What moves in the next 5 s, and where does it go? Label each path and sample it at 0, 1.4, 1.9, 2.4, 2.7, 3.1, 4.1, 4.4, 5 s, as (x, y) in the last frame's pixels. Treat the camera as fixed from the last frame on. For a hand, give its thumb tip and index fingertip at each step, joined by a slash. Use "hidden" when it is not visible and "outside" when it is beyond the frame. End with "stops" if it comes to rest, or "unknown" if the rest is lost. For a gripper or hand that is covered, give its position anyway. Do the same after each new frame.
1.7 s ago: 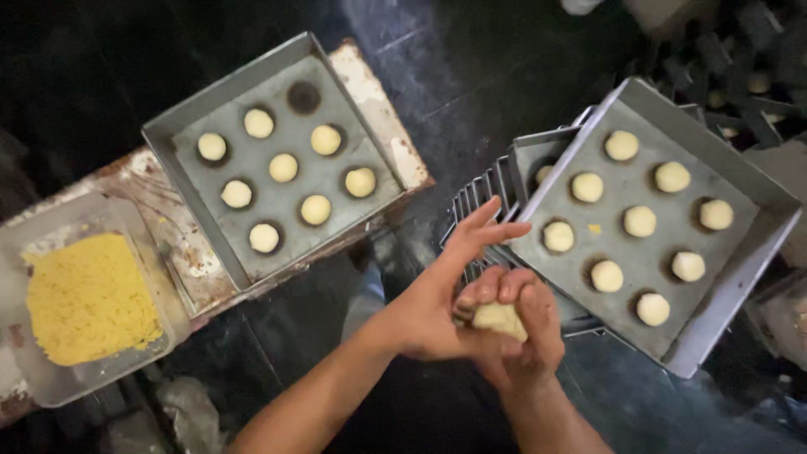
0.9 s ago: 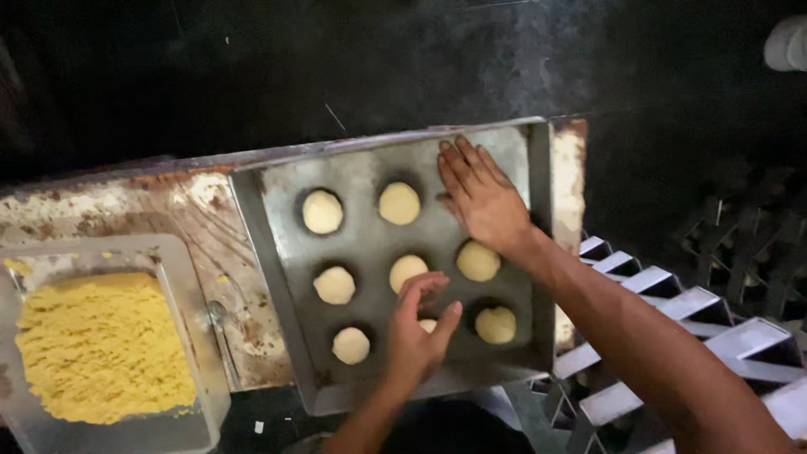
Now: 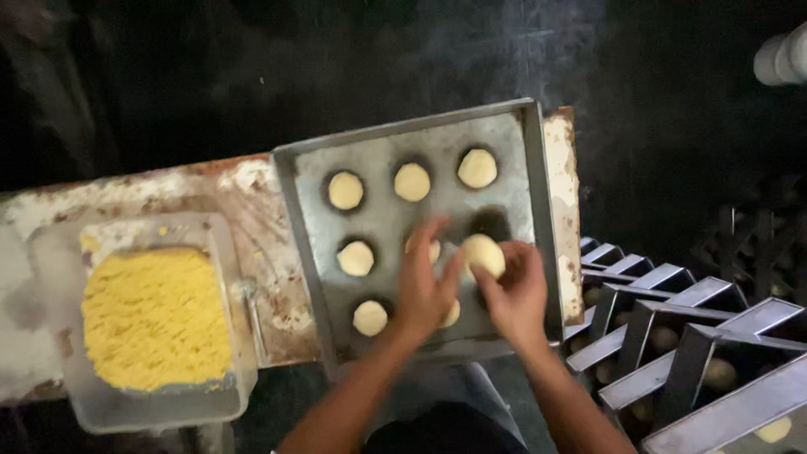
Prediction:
pale dough ball: (483, 257) (115, 375) (92, 379) (117, 400) (125, 402) outside outside outside outside
left hand: (459, 256)/(441, 221) (131, 364)/(84, 361) (101, 370)/(59, 366) (125, 400)/(96, 369) (107, 417)/(74, 391) outside outside outside outside
right hand: (477, 267)/(495, 249) (123, 334)/(113, 316) (167, 318)/(171, 309) (96, 399)/(84, 397) (121, 405)/(123, 393) outside outside outside outside

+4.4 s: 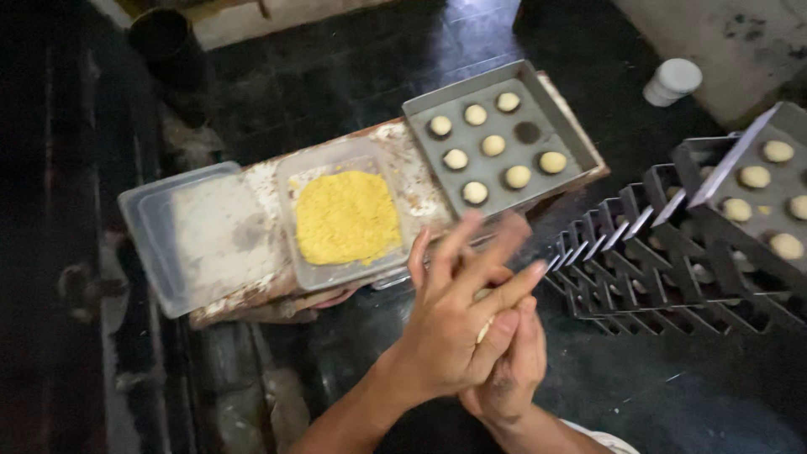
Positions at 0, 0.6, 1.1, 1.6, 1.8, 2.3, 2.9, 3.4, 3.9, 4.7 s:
pale dough ball: (485, 328) (751, 309) (670, 237) (561, 173) (534, 157) (536, 140) stops
pale dough ball: (552, 161) (552, 161) (552, 161) (552, 161) (552, 161) (562, 196) (583, 256) (422, 297) (363, 280) (388, 244)
left hand: (516, 320)/(529, 276) (797, 293)/(798, 206) (695, 218)/(684, 191) (530, 219)/(521, 209) (528, 220)/(522, 213) (531, 217)/(528, 221) (602, 248)/(568, 232) (428, 277)/(402, 269) (356, 263)/(333, 255) (389, 223)/(369, 211)
right hand: (533, 313)/(491, 272) (795, 287)/(770, 276) (690, 210)/(673, 210) (523, 160)/(526, 139) (531, 142)/(531, 128) (561, 172)/(564, 160) (594, 224)/(584, 237) (424, 256)/(414, 245) (356, 249)/(345, 240) (382, 222)/(379, 213)

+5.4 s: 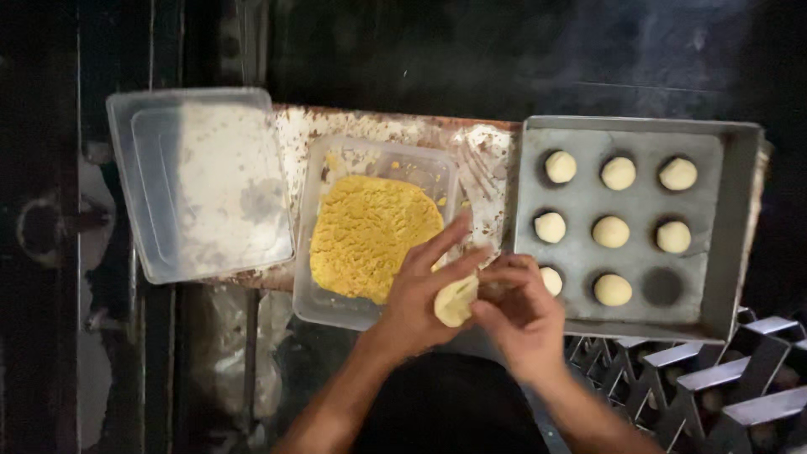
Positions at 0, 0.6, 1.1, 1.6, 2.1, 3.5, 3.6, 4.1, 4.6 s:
pale dough ball: (456, 300) outside outside outside outside (700, 315) (690, 299) (680, 301) (681, 295)
left hand: (472, 312)/(475, 248) outside outside outside outside (603, 316)/(603, 304) (609, 316)/(608, 304) (681, 290)/(666, 283) (649, 307)/(638, 291)
right hand: (465, 313)/(470, 288) outside outside outside outside (664, 288)/(678, 246) (731, 284)/(734, 261) (680, 317)/(697, 290) (647, 292)/(674, 248)

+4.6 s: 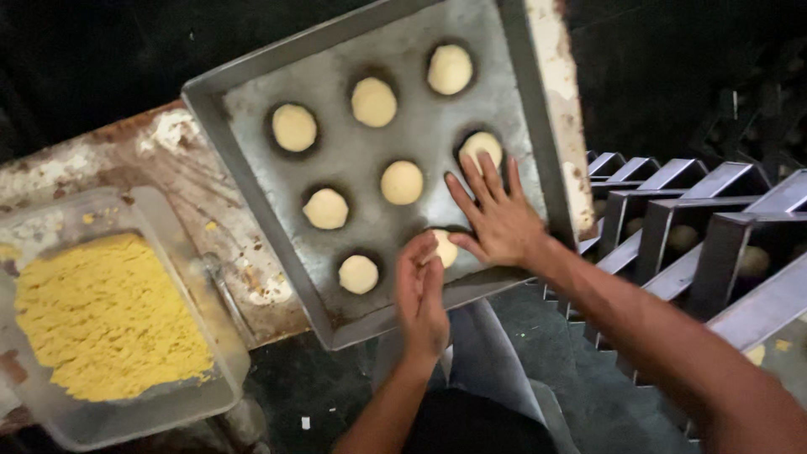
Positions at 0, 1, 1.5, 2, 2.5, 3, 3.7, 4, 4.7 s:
pale dough ball: (401, 183) outside outside (48, 432) outside outside outside outside hidden
left hand: (436, 267)/(429, 245) outside (233, 444)/(209, 418) (132, 383)/(82, 383) (115, 403)/(80, 384) outside/(119, 439) outside outside outside
right hand: (450, 236)/(458, 168) (488, 434)/(462, 445) (226, 403)/(226, 390) (84, 344)/(63, 332) (77, 423)/(68, 412) outside outside outside outside

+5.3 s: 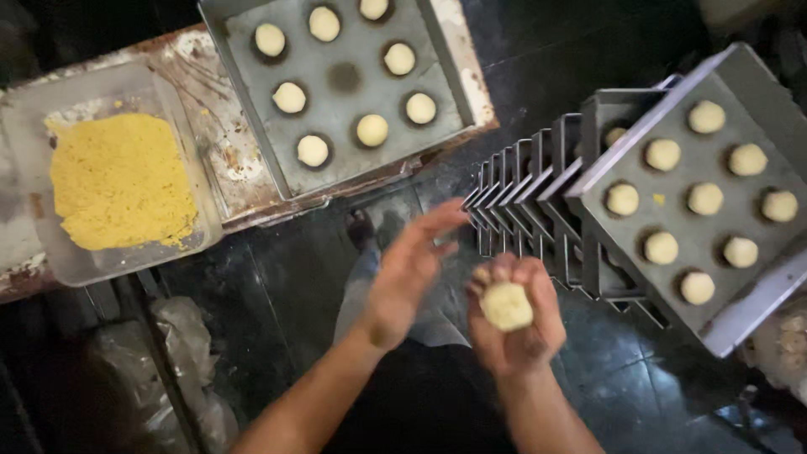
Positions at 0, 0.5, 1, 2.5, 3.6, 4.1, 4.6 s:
pale dough ball: (506, 306) hidden hidden (358, 87) stops
pale dough ball: (371, 130) (371, 130) (371, 130) (175, 277) (187, 234) (207, 230) (191, 337)
left hand: (440, 272)/(453, 215) (328, 237)/(329, 228) (319, 218)/(320, 212) (162, 260)/(134, 261) (181, 233)/(156, 208) (212, 224)/(180, 197) (187, 347)/(133, 297)
right hand: (543, 278)/(522, 282) (333, 106)/(334, 84) (321, 109)/(324, 61) (170, 235)/(149, 213) (153, 224)/(145, 217) (202, 272)/(190, 253) (166, 347)/(175, 316)

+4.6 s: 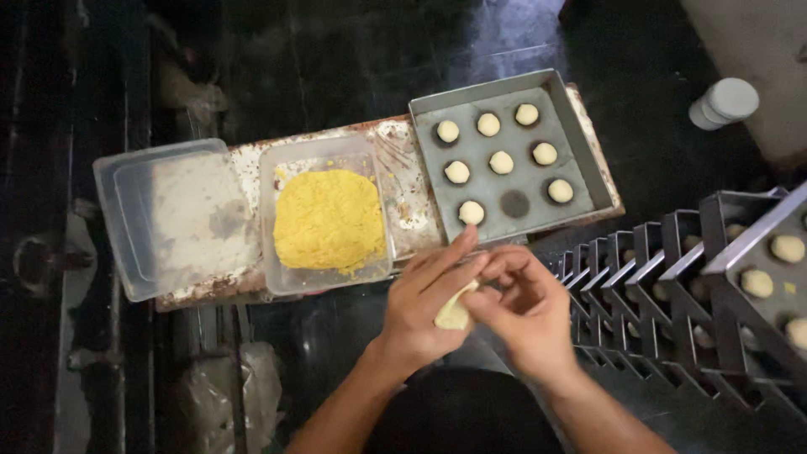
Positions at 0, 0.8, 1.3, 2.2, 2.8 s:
pale dough ball: (455, 308) (484, 399) (798, 425) (565, 263) (494, 214)
left hand: (478, 306)/(476, 255) (524, 402)/(515, 406) outside (520, 289)/(506, 276) (459, 337)/(455, 333)
right hand: (471, 301)/(486, 278) (538, 436)/(518, 368) outside/(806, 376) (567, 246)/(550, 250) (494, 204)/(484, 184)

